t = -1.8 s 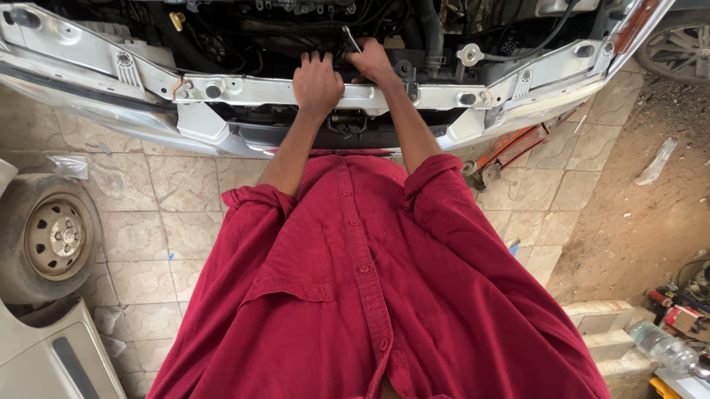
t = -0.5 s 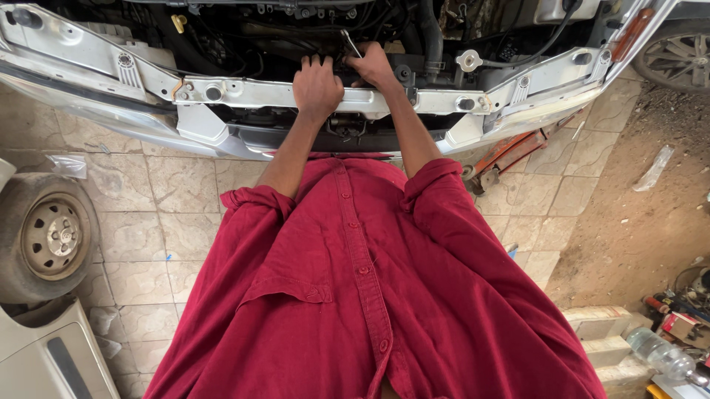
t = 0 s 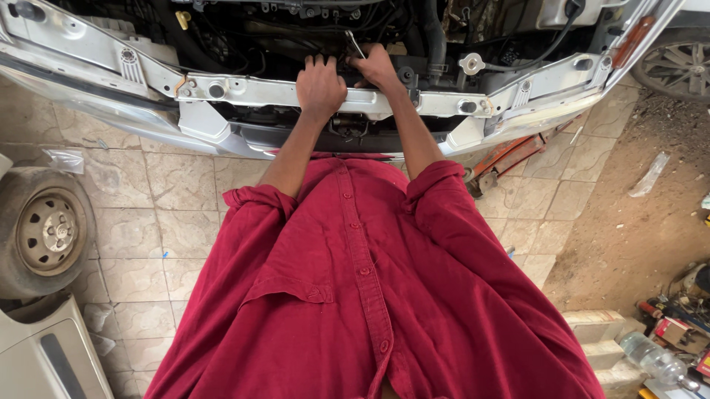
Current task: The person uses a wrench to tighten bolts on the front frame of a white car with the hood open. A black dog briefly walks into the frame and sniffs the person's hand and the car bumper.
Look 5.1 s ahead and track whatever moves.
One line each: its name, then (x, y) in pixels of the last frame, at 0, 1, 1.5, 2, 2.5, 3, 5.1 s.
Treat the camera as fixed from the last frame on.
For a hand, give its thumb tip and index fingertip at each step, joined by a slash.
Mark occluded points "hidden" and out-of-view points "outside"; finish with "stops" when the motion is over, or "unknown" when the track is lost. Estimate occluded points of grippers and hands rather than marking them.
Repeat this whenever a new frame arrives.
silver open-ended wrench: (356, 45) hidden hidden hidden (370, 52) (358, 65) (167, 102)
left hand: (336, 78)/(330, 64) (337, 75)/(331, 61) (337, 78)/(331, 64) (337, 77)/(332, 65) (332, 68)/(329, 42) (235, 178)/(216, 162) unknown
right hand: (347, 59)/(349, 58) outside outside unknown

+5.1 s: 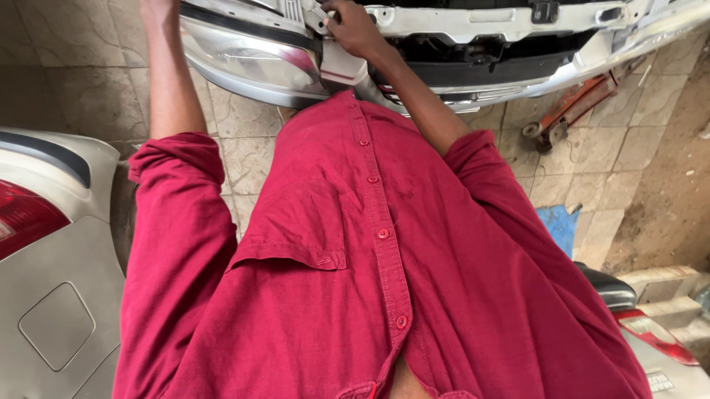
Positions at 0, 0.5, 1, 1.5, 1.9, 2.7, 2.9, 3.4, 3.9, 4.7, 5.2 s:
silver open-ended wrench: (327, 14) (312, 7) outside outside outside outside outside outside outside outside outside
right hand: (325, 19)/(324, 6) (310, 10)/(315, 12) (347, 2)/outside outside outside outside outside outside outside outside outside

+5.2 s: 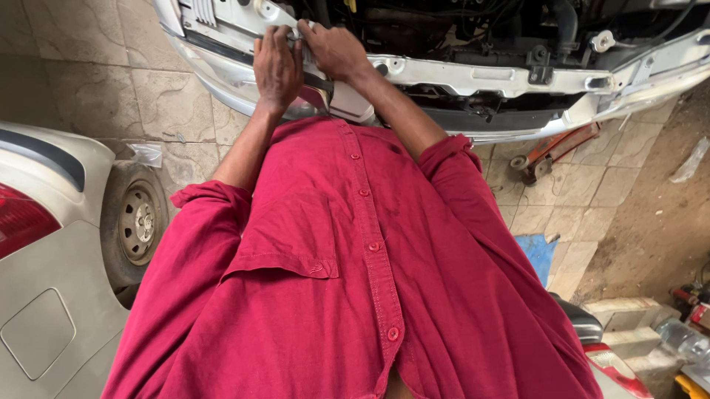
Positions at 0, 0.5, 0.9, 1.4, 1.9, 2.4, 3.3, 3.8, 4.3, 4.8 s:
silver open-ended wrench: (297, 33) (296, 32) (304, 37) (268, 18) (323, 39) (326, 33) stops
left hand: (297, 41)/(290, 30) (296, 42)/(294, 19) (295, 46)/(298, 36) (253, 44)/(253, 41) (309, 47)/(298, 45) (312, 42)/(299, 43) stops
right hand: (311, 42)/(306, 21) (306, 39)/(312, 17) (309, 56)/(309, 42) (339, 61)/(336, 41) (336, 55)/(332, 37) (331, 55)/(337, 46) (332, 57)/(341, 50) (333, 51)/(341, 50) stops

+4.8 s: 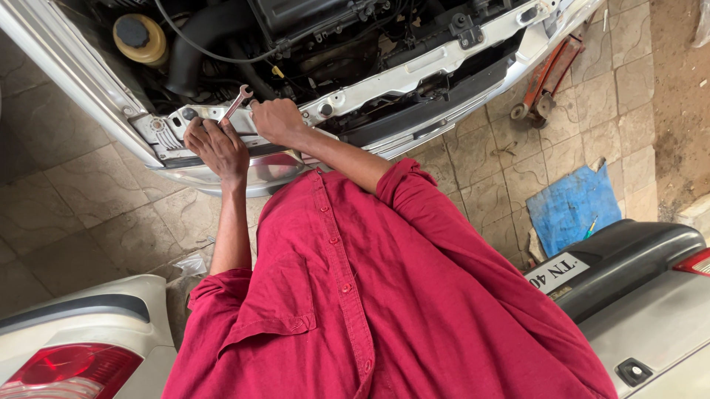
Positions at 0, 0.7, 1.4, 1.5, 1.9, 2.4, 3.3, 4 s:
right hand: (250, 115)/(260, 111) (251, 115)/(253, 104) (256, 117)/(258, 111) (257, 117)/(258, 113) (259, 117)/(265, 115) (256, 118)/(268, 120) (432, 75)/(426, 78) (437, 91)/(462, 78)

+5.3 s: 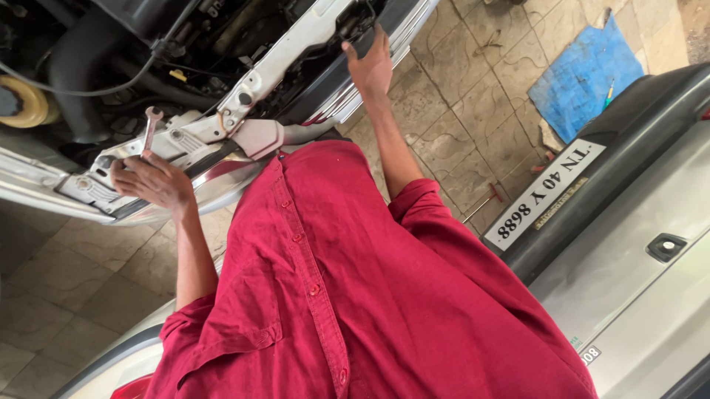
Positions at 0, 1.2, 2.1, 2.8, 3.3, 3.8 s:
silver open-ended wrench: (150, 133) (212, 100) (221, 115) (222, 134) (167, 202) hidden
left hand: (143, 152)/(141, 159) (214, 119)/(208, 129) (231, 130)/(209, 138) (234, 144)/(217, 147) (175, 199)/(150, 204) (154, 192)/(136, 199)
right hand: (345, 44)/(379, 22) (367, 50)/(380, 23) outside outside outside (240, 135)/(230, 129)

